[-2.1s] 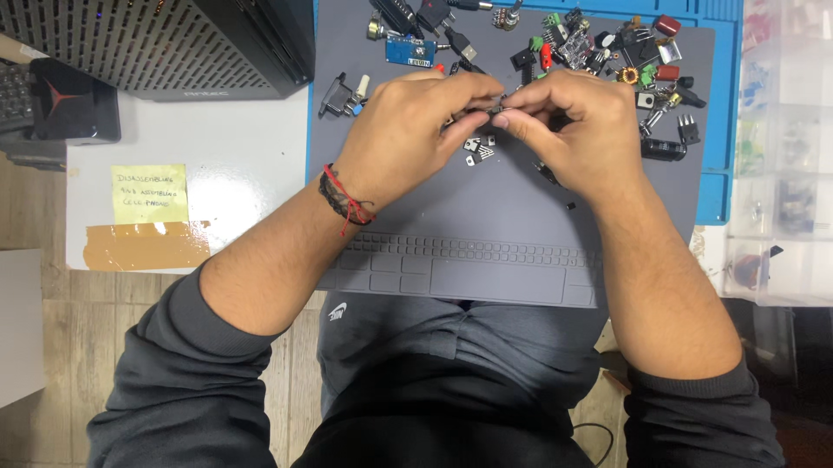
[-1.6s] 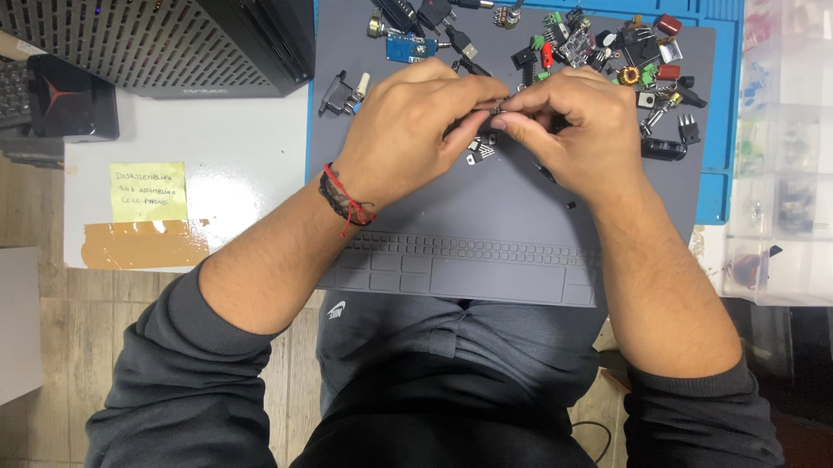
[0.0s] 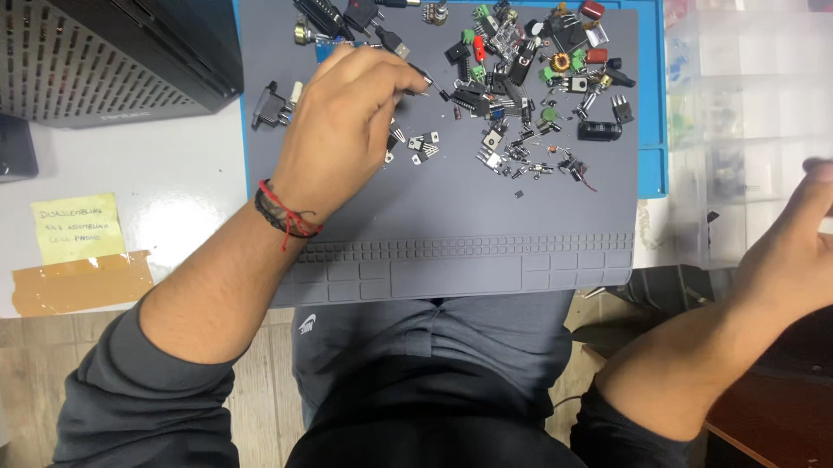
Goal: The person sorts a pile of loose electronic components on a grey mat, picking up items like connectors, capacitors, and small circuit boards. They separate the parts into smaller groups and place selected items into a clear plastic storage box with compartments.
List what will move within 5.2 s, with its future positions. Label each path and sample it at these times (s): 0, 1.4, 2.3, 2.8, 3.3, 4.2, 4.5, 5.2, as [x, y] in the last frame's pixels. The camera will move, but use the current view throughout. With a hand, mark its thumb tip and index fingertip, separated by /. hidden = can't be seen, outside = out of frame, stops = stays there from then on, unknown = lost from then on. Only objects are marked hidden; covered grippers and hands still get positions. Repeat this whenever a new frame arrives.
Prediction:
black transistor with metal tab: hidden hidden hidden hidden [402, 150] [414, 117] [401, 103] [385, 133]
bunch of metal-tab transistors: [423, 148] [423, 148] [413, 149] [406, 158] [408, 155] [402, 145] stops
left hand: [382, 87]/[419, 89] [387, 116]/[408, 101] [389, 161]/[395, 156] [394, 164]/[398, 146] [410, 173]/[407, 142] [407, 118]/[408, 110] [399, 110]/[398, 102] [407, 121]/[391, 123]

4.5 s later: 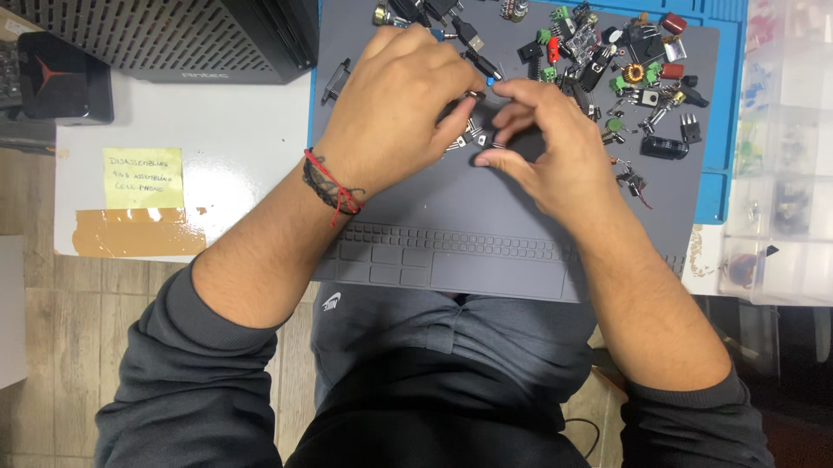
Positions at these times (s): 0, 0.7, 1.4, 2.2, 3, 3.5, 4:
black transistor with metal tab: [474, 95] [451, 123] [508, 113] [513, 111] [506, 110] [525, 123] outside
left hand: [470, 101]/[470, 94] [475, 114]/[458, 114] [506, 117]/[486, 106] [506, 112]/[500, 103] [502, 113]/[499, 106] [522, 129]/[522, 115] [509, 131]/[500, 107]
right hand: [470, 167]/[498, 92] [492, 144]/[506, 132] [517, 116]/[518, 99] [525, 114]/[524, 100] [522, 116]/[522, 104] [542, 109]/[538, 105] outside

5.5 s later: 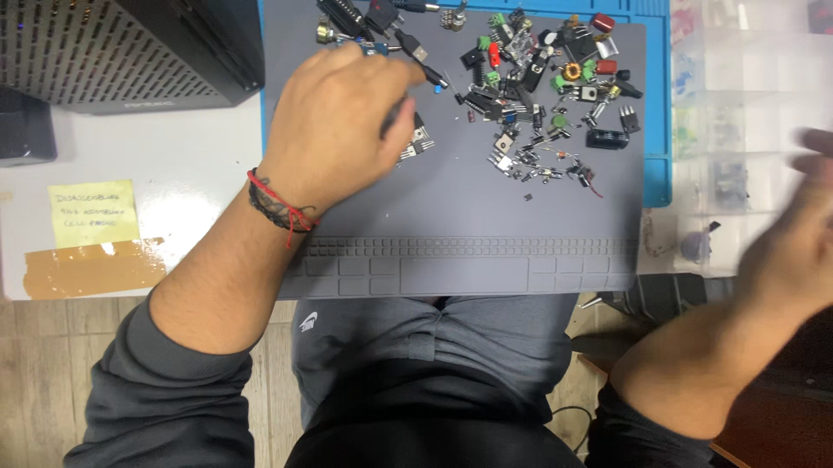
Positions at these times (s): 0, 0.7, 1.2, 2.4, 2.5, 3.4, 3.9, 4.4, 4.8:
left hand: [405, 105]/[412, 85] [406, 154]/[384, 134] [411, 152]/[396, 144] [405, 137]/[399, 128] [412, 130]/[404, 113] [420, 157]/[429, 132] [417, 140]/[416, 147] [417, 145]/[430, 145] [423, 135]/[432, 133]
right hand: [832, 160]/[793, 146] [415, 158]/[411, 118] [419, 160]/[414, 129] [426, 143]/[434, 132] [424, 150]/[431, 136] [449, 109]/[466, 104] stops

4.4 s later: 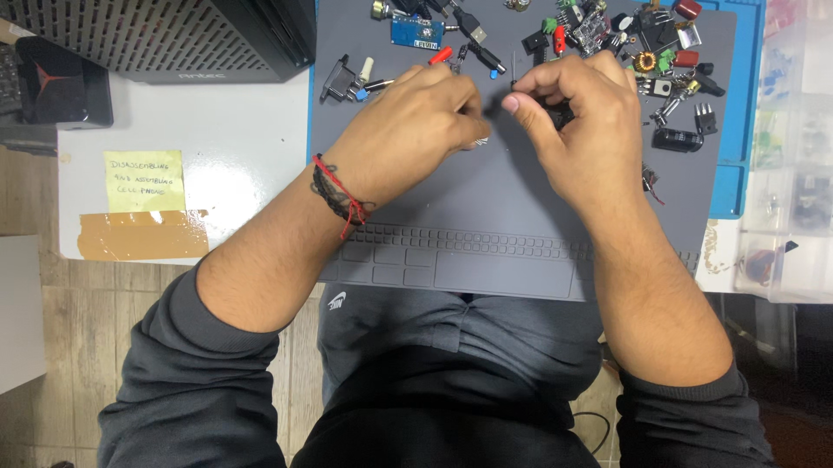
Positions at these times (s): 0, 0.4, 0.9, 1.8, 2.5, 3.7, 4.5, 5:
bunch of metal-tab transistors: [479, 140] [484, 132] [473, 129] [481, 129] [481, 128] [461, 86] [513, 87] [508, 113]
left hand: [463, 136]/[476, 137] [471, 126]/[481, 124] [455, 113]/[454, 120] [458, 116]/[462, 124] [466, 110]/[460, 125] [467, 95]/[468, 85] [500, 101]/[488, 83] [494, 120]/[476, 100]
right hand: [505, 99]/[523, 96] [508, 97]/[524, 94] [506, 97]/[523, 97] [511, 93]/[525, 93] [512, 95]/[526, 94] [499, 103]/[524, 106] [497, 104]/[522, 54] [484, 140]/[494, 85]

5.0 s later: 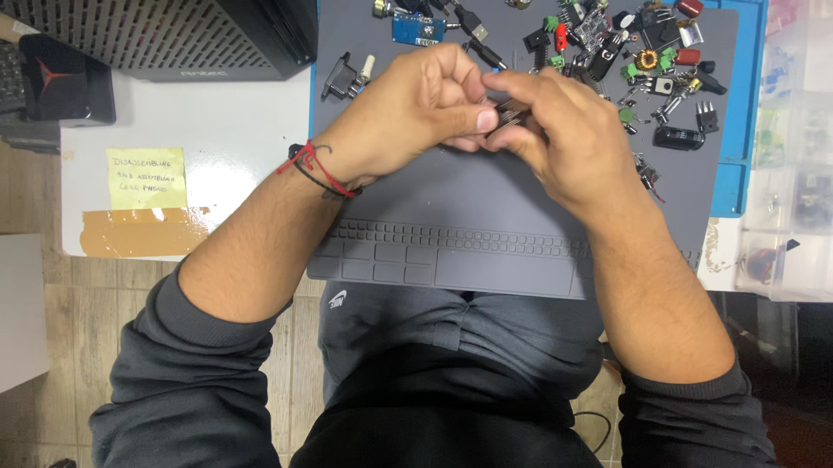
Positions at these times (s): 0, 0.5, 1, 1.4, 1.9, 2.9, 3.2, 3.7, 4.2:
bunch of metal-tab transistors: [509, 112] [508, 111] [510, 108] [514, 93] [512, 95] [513, 95] [513, 92] [516, 88] [520, 96]
left hand: [495, 118]/[477, 98] [488, 97]/[474, 78] [500, 67]/[478, 60] [503, 73]/[493, 75] [501, 73]/[484, 71] [491, 79]/[500, 65] [496, 88]/[508, 70] [497, 89]/[507, 70] [503, 98]/[504, 84]
right hand: [486, 139]/[495, 84] [491, 125]/[505, 97] [492, 123]/[505, 96] [498, 97]/[515, 74] [502, 110]/[511, 81] [497, 108]/[516, 84] [489, 107]/[520, 80] [494, 104]/[528, 75] [496, 112]/[527, 87]

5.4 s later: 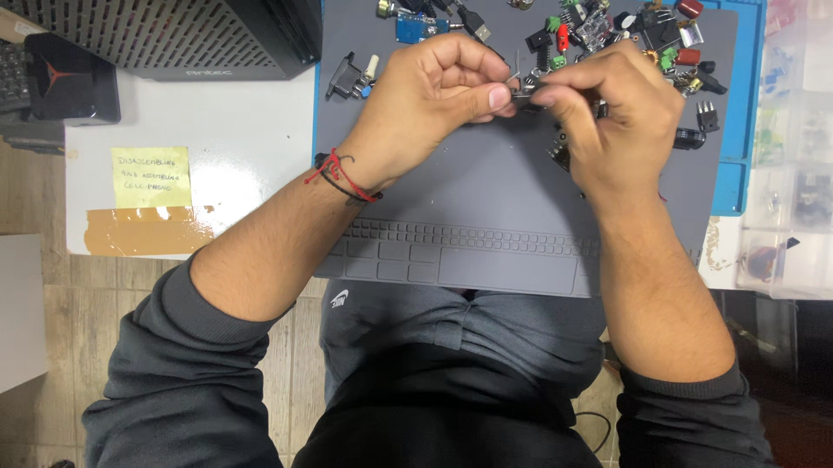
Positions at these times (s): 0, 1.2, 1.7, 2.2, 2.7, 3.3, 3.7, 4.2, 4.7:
bunch of metal-tab transistors: [528, 95] hidden outside hidden hidden hidden hidden hidden hidden
small black three-legged transistor: [513, 94] [497, 105] [504, 105] [505, 107] [523, 136] [519, 164] [525, 167] stops
left hand: [510, 95]/[502, 81] [498, 117]/[494, 103] [496, 114]/[493, 109] [496, 116]/[495, 109] [520, 148]/[506, 116] [521, 183]/[517, 152] [522, 177]/[524, 168] [519, 171]/[530, 160] [514, 180]/[523, 162]

